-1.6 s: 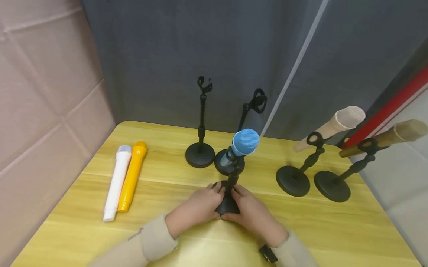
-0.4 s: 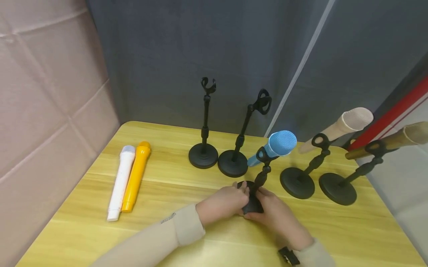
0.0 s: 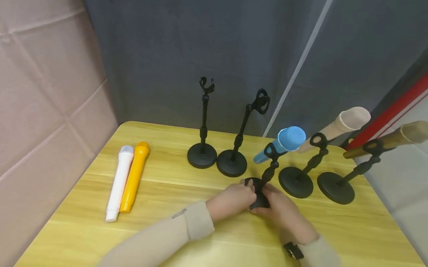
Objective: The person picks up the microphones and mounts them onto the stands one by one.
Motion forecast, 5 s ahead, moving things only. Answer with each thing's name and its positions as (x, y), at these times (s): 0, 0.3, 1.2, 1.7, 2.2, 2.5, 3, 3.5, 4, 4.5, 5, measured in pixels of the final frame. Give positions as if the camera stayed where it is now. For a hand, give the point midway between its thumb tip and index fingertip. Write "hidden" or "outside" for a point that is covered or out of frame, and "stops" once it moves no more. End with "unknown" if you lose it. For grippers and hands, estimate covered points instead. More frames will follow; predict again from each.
blue microphone: (282, 144) (285, 140) (288, 129) stops
black microphone stand: (267, 176) (270, 171) (275, 158) stops
left hand: (252, 200) (255, 194) (262, 184) (261, 182) (252, 193) (226, 195) (161, 181) (137, 177) (136, 176) (138, 177) (141, 175)
right hand: (255, 201) (258, 196) (263, 186) (263, 185) (268, 181) (262, 184) (248, 178) (241, 157) (241, 143) (239, 135) (236, 134)

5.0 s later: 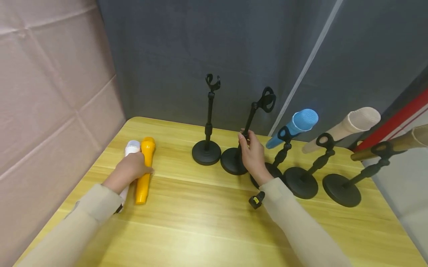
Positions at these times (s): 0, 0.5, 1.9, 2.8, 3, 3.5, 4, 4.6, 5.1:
orange microphone: (144, 171) (149, 171) (167, 162) (181, 151) (185, 149) (198, 140) (212, 130) (223, 111) (236, 98)
black microphone stand: (245, 136) (245, 136) (243, 143) (240, 149) (239, 151) (238, 155) (236, 158) (235, 161) (234, 162)
left hand: (146, 170) (148, 172) (167, 164) (183, 155) (188, 153) (204, 144) (218, 134) (228, 119) (244, 109)
right hand: (241, 132) (239, 134) (236, 146) (232, 153) (231, 155) (229, 160) (227, 164) stops

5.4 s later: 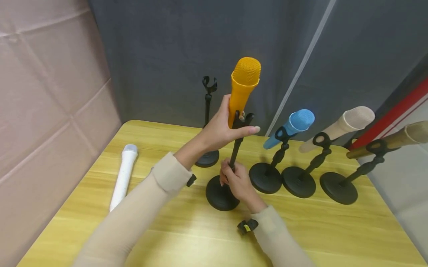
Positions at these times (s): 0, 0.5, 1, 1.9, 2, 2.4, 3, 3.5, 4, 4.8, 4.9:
orange microphone: (238, 98) (244, 99) (242, 100) (242, 107) (241, 109) (240, 114) stops
left hand: (247, 112) (252, 113) (252, 112) (252, 121) (252, 122) (250, 123) (229, 150) (236, 171) stops
right hand: (223, 170) (223, 171) (223, 171) (222, 171) (222, 171) (222, 170) (219, 184) (220, 193) stops

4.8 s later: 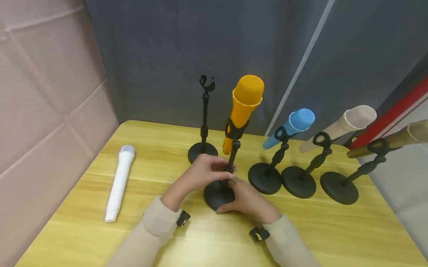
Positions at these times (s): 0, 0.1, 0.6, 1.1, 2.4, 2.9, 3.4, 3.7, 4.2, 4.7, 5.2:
orange microphone: (241, 113) (241, 113) (238, 122) (238, 121) (235, 137) (235, 137) (235, 137) (235, 137) (235, 137) (235, 136) (247, 127)
black microphone stand: (229, 167) (229, 167) (229, 169) (229, 169) (228, 171) (229, 171) (228, 171) (228, 172) (228, 172) (228, 172) (238, 161)
left hand: (234, 173) (234, 173) (234, 171) (234, 170) (234, 173) (234, 172) (234, 174) (225, 187) (216, 199) (219, 201) (227, 190)
right hand: (219, 196) (219, 197) (219, 196) (218, 196) (219, 198) (219, 198) (218, 196) (217, 196) (221, 199) (222, 201) (231, 186)

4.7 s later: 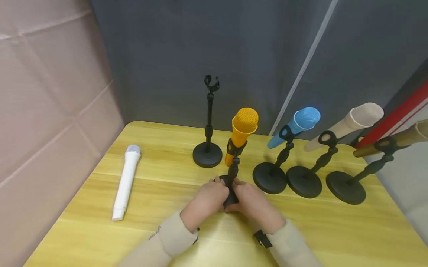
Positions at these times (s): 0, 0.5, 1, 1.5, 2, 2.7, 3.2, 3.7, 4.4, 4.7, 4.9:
orange microphone: (240, 136) (251, 126) (253, 123) stops
black microphone stand: (233, 171) (242, 160) (244, 156) stops
white microphone: (126, 182) (126, 182) (126, 182) (126, 182) (126, 182) (126, 182) (126, 181) (126, 182) (128, 166) (140, 152) (145, 143)
black microphone stand: (209, 128) (209, 128) (209, 128) (209, 128) (209, 128) (209, 128) (209, 128) (210, 128) (207, 131) (205, 135) (204, 139)
left hand: (224, 201) (232, 189) (233, 184) (233, 182) (211, 184) (129, 174) (123, 175) (127, 181) (131, 166) (142, 149) (149, 140)
right hand: (226, 200) (236, 186) (237, 180) (237, 181) (234, 187) (212, 156) (209, 129) (202, 122) (200, 131) (199, 136) (197, 140)

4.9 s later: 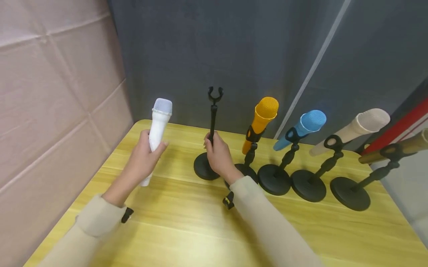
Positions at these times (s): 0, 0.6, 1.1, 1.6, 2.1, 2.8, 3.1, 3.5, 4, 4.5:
white microphone: (155, 139) (173, 120) (181, 93) (194, 89) (206, 95) (211, 102) (209, 102) (208, 103) (210, 111) (208, 103)
black microphone stand: (211, 139) (209, 147) (207, 155) (206, 161) stops
left hand: (158, 137) (175, 118) (184, 95) (203, 93) (221, 107) (223, 108) (222, 109) (222, 112) (225, 114) (221, 117)
right hand: (205, 139) (202, 148) (200, 157) (199, 162) stops

